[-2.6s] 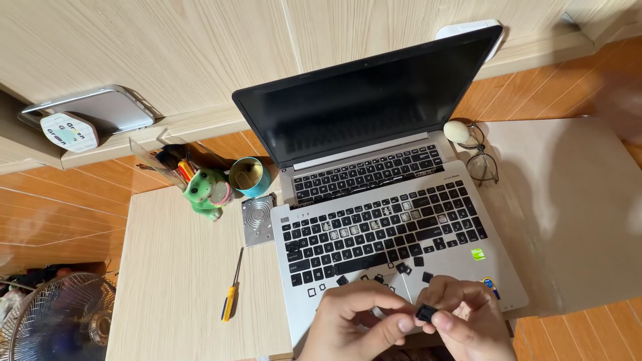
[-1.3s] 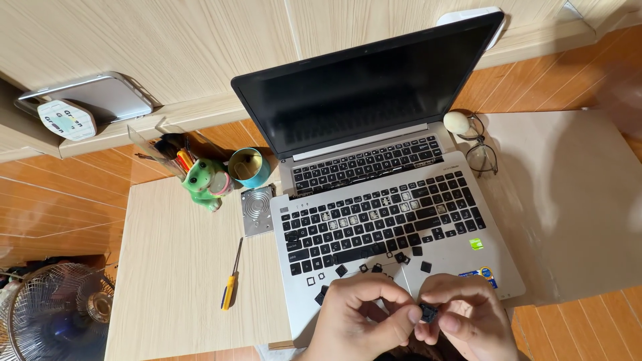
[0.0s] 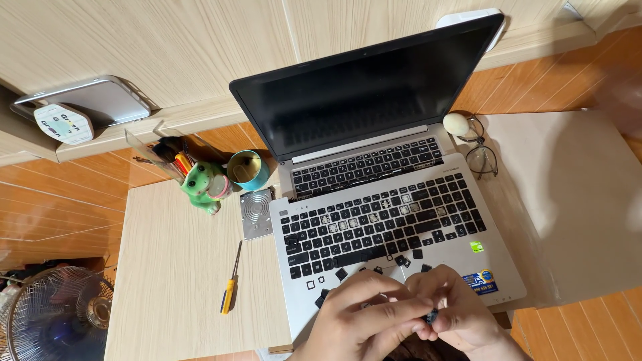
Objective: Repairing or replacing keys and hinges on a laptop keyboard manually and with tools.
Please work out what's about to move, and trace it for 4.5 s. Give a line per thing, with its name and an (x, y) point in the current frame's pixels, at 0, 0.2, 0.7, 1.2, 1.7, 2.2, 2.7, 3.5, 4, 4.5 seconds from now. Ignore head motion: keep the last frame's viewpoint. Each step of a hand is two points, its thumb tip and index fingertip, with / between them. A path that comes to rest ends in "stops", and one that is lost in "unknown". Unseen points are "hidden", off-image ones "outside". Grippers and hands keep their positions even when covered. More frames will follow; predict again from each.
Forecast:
left hand: (420, 328)/(425, 304) (419, 333)/(425, 309) (421, 345)/(427, 325) (407, 330)/(407, 313) (410, 324)/(410, 313) (420, 333)/(411, 327) (419, 341)/(415, 330) (428, 344)/(432, 335) (421, 349)/(417, 339) (433, 353)/(430, 318)
right hand: (444, 318)/(427, 302) (446, 324)/(421, 306) (442, 328)/(418, 308) (443, 330)/(421, 306) (441, 332)/(421, 303) stops

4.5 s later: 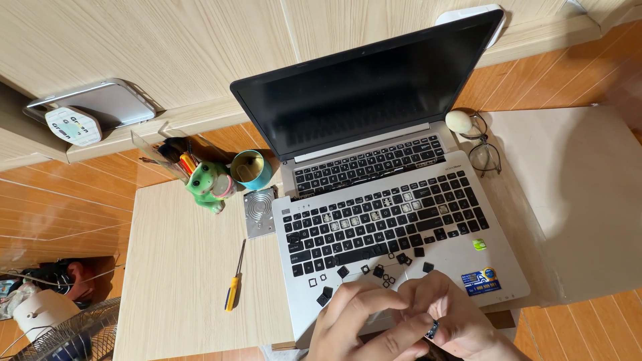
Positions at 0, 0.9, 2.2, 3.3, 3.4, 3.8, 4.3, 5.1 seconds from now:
black keycap: (431, 329) (415, 320) (417, 296) (415, 296) (418, 294) hidden hidden (455, 215)
small square black key hinge: (431, 329) (414, 320) (377, 275) hidden hidden hidden hidden hidden
left hand: (433, 355)/(430, 320) (409, 336)/(407, 313) (375, 283)/(374, 276) (408, 299)/(411, 297) (414, 300)/(413, 295) (439, 238)/(435, 233) (447, 214)/(444, 213) (451, 216)/(443, 212)
right hand: (441, 338)/(422, 310) (428, 329)/(412, 310) (431, 297)/(413, 297) (417, 306)/(423, 286) (421, 302)/(426, 285) (474, 274)/(476, 261) (480, 226)/(470, 211) (474, 227)/(465, 214)

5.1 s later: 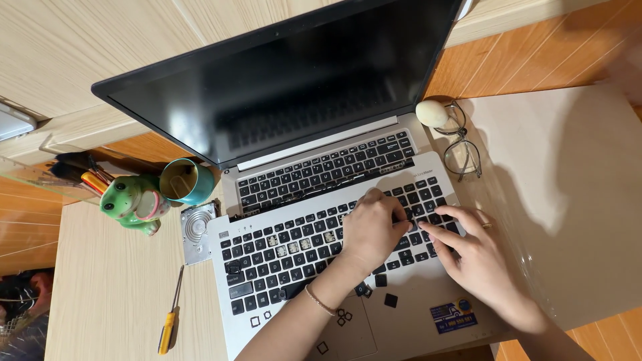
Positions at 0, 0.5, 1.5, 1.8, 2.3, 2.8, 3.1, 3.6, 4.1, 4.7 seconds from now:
left hand: (408, 227)/(400, 222) (373, 228)/(374, 219) (263, 287)/(268, 276) (252, 289)/(259, 280) (255, 290)/(262, 282) (257, 289)/(263, 281) stops
right hand: (434, 240)/(423, 226) (437, 248)/(420, 228) (422, 239)/(409, 229) (419, 228)/(409, 223) (412, 228)/(408, 216) (413, 233)/(408, 227) (431, 249)/(413, 223) (412, 223)/(410, 214) (410, 226)/(408, 218) (412, 230)/(409, 220)

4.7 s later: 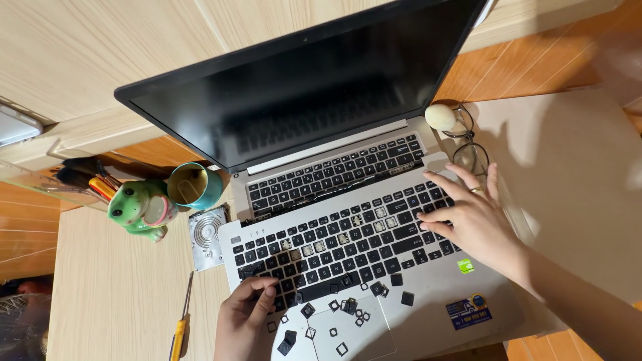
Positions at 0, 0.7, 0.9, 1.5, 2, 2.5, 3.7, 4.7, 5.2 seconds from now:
left hand: (272, 291)/(277, 283) (272, 287)/(278, 280) (273, 289)/(278, 281) (269, 288)/(275, 282) (271, 289)/(277, 280) (275, 291)/(280, 282) (267, 295)/(273, 287) (337, 306)/(334, 290) (350, 297)/(347, 291)
right hand: (426, 230)/(422, 220) (426, 222)/(427, 217) (428, 226)/(425, 218) (426, 225)/(423, 216) (487, 238)/(455, 230) (434, 261)/(433, 231) (442, 238)/(440, 221) (365, 305)/(369, 283) (372, 295)/(370, 285)

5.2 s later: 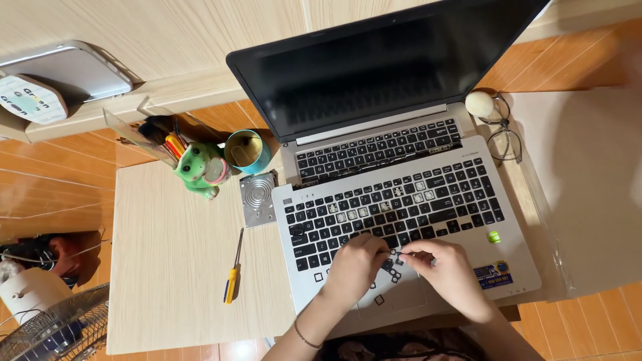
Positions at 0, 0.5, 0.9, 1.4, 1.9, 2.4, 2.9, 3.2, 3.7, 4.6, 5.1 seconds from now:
round teal tin: (247, 151) (247, 151) (250, 152) (279, 186) (361, 242) (359, 242) (440, 215) (431, 217) (333, 217) (305, 210) (305, 210)
clear oblong plastic piece: (242, 152) (242, 152) (242, 152) (268, 187) (347, 239) (304, 194) (275, 163) (262, 149) (255, 155) stops
left hand: (386, 257)/(384, 252) (375, 256)/(369, 251) (261, 171)/(254, 159) (272, 224)/(278, 208) (354, 263)/(347, 247) (360, 248)/(348, 248) (262, 157)/(259, 160) (263, 165)/(258, 161) (311, 218)/(310, 215) (374, 270)/(372, 249) (359, 271)/(367, 260)
right hand: (404, 258)/(403, 250) (407, 249)/(409, 241) (420, 249)/(419, 239) (393, 258)/(389, 237) (378, 268)/(383, 222) (368, 271)/(378, 225) (461, 238)/(459, 211) (454, 238)/(454, 206) (380, 242)/(378, 203) (392, 243)/(391, 235) (396, 267)/(396, 254)

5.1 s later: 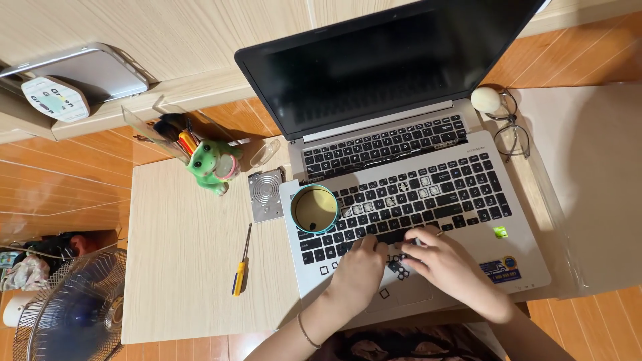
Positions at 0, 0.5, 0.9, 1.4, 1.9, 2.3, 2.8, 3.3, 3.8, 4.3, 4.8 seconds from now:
green frog pen holder with brushes and tools: (212, 164) (212, 164) (212, 164) (212, 164) (212, 164) (212, 164) (212, 164) (216, 151) (216, 167) (213, 168) (209, 169)
bunch of small black key hinge clips: hidden (391, 252) (392, 249) (356, 228) (322, 198) stops
left hand: (368, 267)/(376, 255) (371, 267)/(377, 254) (375, 263)/(379, 253) (357, 235)/(357, 228) (291, 199)/(291, 188) (148, 150)/(140, 145) (174, 152)/(170, 143) (219, 151)/(195, 142) (209, 178)/(196, 160) (194, 150)/(184, 150) (174, 161)/(175, 157)
right hand: (405, 263)/(405, 250) (402, 260)/(405, 251) (406, 255)/(406, 247) (375, 232)/(371, 226) (358, 209)/(350, 197) (431, 230)/(426, 217) (447, 236)/(440, 224) (448, 239)/(440, 226) (439, 237)/(433, 229) stops

